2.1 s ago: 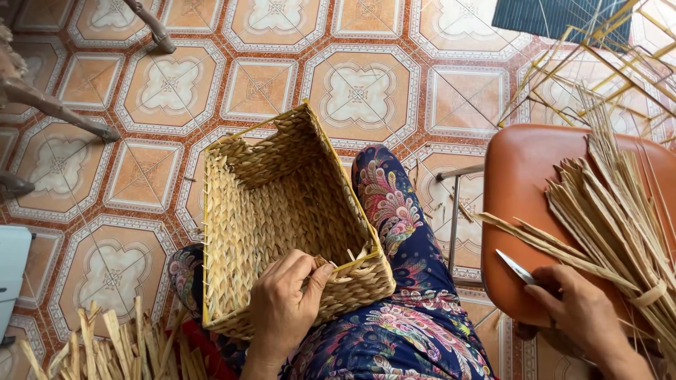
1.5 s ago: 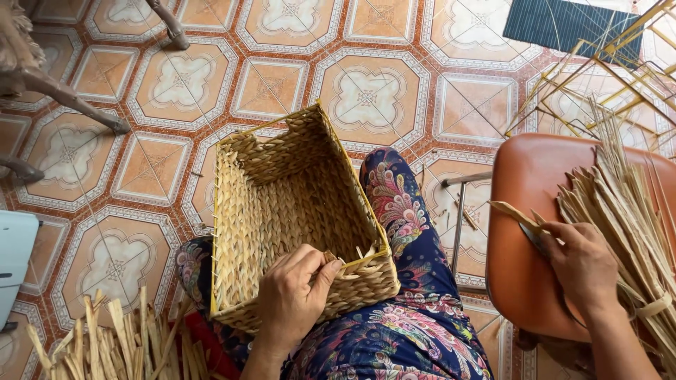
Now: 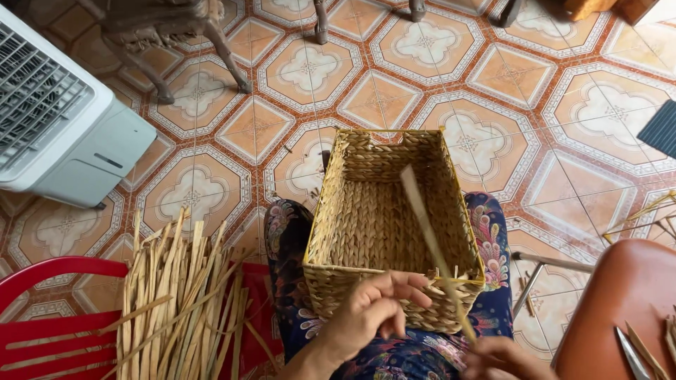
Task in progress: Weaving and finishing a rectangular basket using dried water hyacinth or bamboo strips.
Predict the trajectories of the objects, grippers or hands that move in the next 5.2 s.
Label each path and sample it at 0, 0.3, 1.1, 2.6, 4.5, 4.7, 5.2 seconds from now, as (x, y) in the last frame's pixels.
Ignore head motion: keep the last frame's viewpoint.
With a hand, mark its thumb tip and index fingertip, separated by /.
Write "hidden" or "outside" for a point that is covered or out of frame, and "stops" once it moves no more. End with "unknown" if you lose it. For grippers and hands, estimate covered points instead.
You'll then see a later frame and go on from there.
rectangular woven basket: (391, 224) (392, 224) (395, 211) stops
dried water hyacinth strip: (438, 256) (440, 269) (470, 310) (538, 304) (556, 294) (561, 181) (461, 156)
left hand: (402, 301)/(421, 283) (410, 298)/(406, 266) (471, 304)/(463, 280) (433, 275)/(429, 276) (434, 268)/(429, 266) (436, 278)/(429, 273) (435, 270)/(423, 275)
right hand: (476, 369)/(467, 347) (460, 329)/(450, 329) (497, 286)/(496, 261) (475, 292)/(481, 280) (618, 212)/(562, 172) (572, 174)/(513, 142) (499, 71)/(505, 60)

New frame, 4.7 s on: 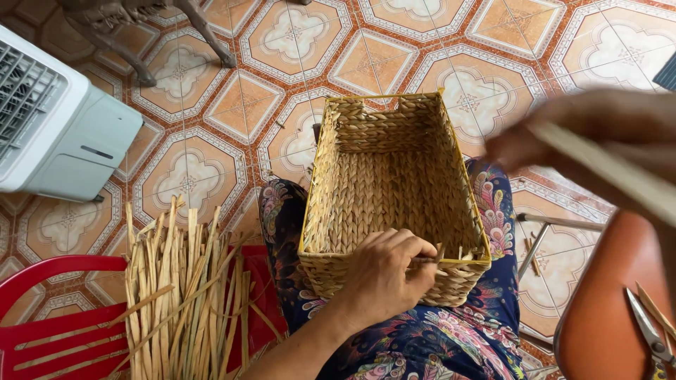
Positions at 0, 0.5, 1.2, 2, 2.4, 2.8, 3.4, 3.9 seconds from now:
dried water hyacinth strip: (576, 153) (457, 128) (455, 157) (435, 170) (425, 180) (425, 180) (424, 183) (412, 194)
left hand: (435, 264)/(428, 258) (435, 256)/(422, 260) (436, 248)/(423, 253) (436, 271)/(424, 258) (436, 273)/(425, 254) (434, 273)/(425, 261) (442, 271)/(427, 254) (434, 256)/(422, 258)
right hand: (590, 148)/(515, 112) (500, 21)/(506, 8) (450, 188)/(446, 195) (436, 219)/(429, 213) (428, 225)/(426, 222) (432, 227)/(424, 220) (428, 230)/(425, 224) (461, 263)/(458, 241)

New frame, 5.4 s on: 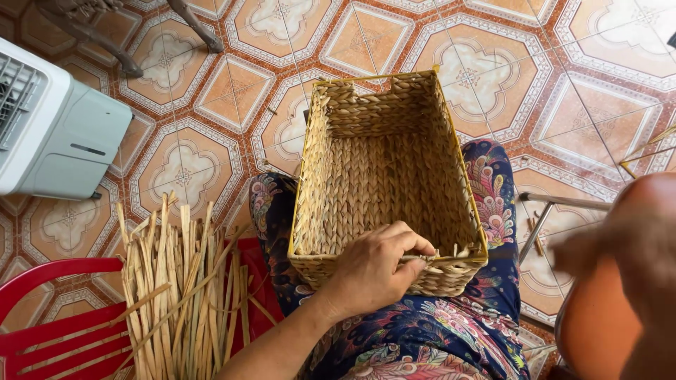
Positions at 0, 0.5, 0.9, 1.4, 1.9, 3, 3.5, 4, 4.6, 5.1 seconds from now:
rectangular woven basket: (386, 182) (381, 185) (387, 206) (389, 176) (390, 176) (385, 177) stops
dried water hyacinth strip: (435, 256) (380, 123) (282, 135) (462, 126) (445, 144) (436, 193) (487, 322) (457, 329) (502, 295) (481, 321)
left hand: (428, 265)/(427, 255) (428, 259)/(426, 257) (427, 254)/(429, 256) (431, 250)/(425, 257) (437, 263)/(433, 259) (425, 252)/(422, 253) (421, 249)/(419, 254) (421, 248)/(419, 252) (423, 245)/(418, 251) (428, 247)/(420, 253)

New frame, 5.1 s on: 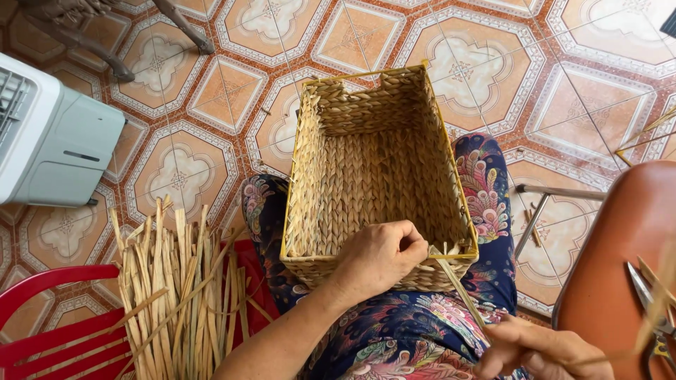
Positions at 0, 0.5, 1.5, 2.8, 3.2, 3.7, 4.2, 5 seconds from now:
dried water hyacinth strip: (475, 315) (456, 318) (484, 120) (423, 203) (498, 328) (551, 308) (544, 266) (460, 125)
left hand: (421, 243)/(414, 249) (432, 257)/(437, 246) (433, 245)/(421, 247) (434, 251)/(421, 251) (429, 248)/(415, 250) (430, 249)/(418, 244) (430, 258)/(435, 250) (433, 249)/(431, 246)

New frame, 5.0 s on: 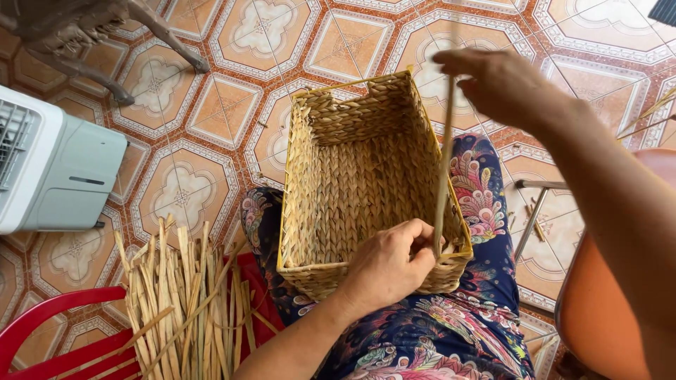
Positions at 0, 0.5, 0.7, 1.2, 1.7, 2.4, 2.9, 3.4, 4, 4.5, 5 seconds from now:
dried water hyacinth strip: (449, 127) (447, 194) (444, 197) (426, 214) (433, 209) (479, 319) (494, 319) (461, 203) (487, 162) (441, 209) (448, 221)
left hand: (431, 251)/(430, 248) (436, 252)/(434, 249) (452, 265)/(440, 257) (446, 267)/(433, 258) (427, 251)/(423, 252) (422, 248)/(419, 250) (436, 260)/(435, 257) (453, 256)/(438, 259) (445, 263)/(435, 257) (447, 268)/(433, 250) (446, 252)/(436, 255)
right hand: (458, 81)/(429, 62) (441, 163)/(434, 177) (440, 172)/(442, 189) (431, 216)/(433, 219) (469, 284)/(453, 269) (461, 292)/(448, 274) (517, 351)/(507, 335) (474, 169)/(471, 152) (492, 118)/(483, 117) (432, 172)/(430, 193) (475, 283)/(458, 265)

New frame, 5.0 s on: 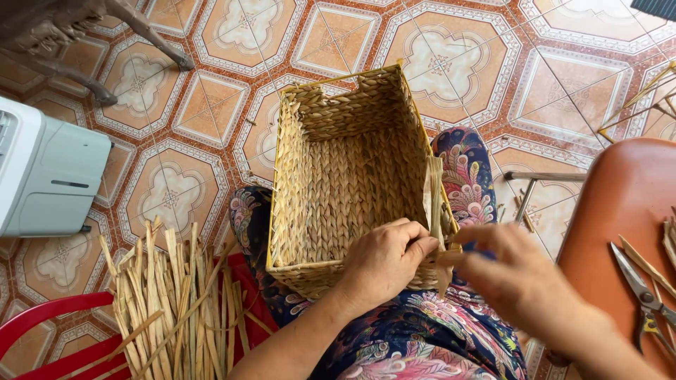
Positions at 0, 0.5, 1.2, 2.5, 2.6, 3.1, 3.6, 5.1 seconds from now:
dried water hyacinth strip: (436, 211) (472, 311) (491, 211) (447, 223) (442, 220) (494, 291) (556, 304) (460, 194)
left hand: (435, 243)/(426, 246) (433, 238)/(419, 246) (435, 257)/(435, 248) (448, 259)/(438, 244) (446, 252)/(436, 244) (441, 246)/(426, 245) (445, 247)/(427, 245) (443, 258)/(431, 245)
right hand: (464, 272)/(447, 254) (489, 298)/(474, 280) (535, 174)/(538, 169) (426, 205)/(417, 195) (447, 215)/(433, 179) (534, 316)/(535, 313) (510, 296)/(491, 288) (447, 167)/(437, 176)

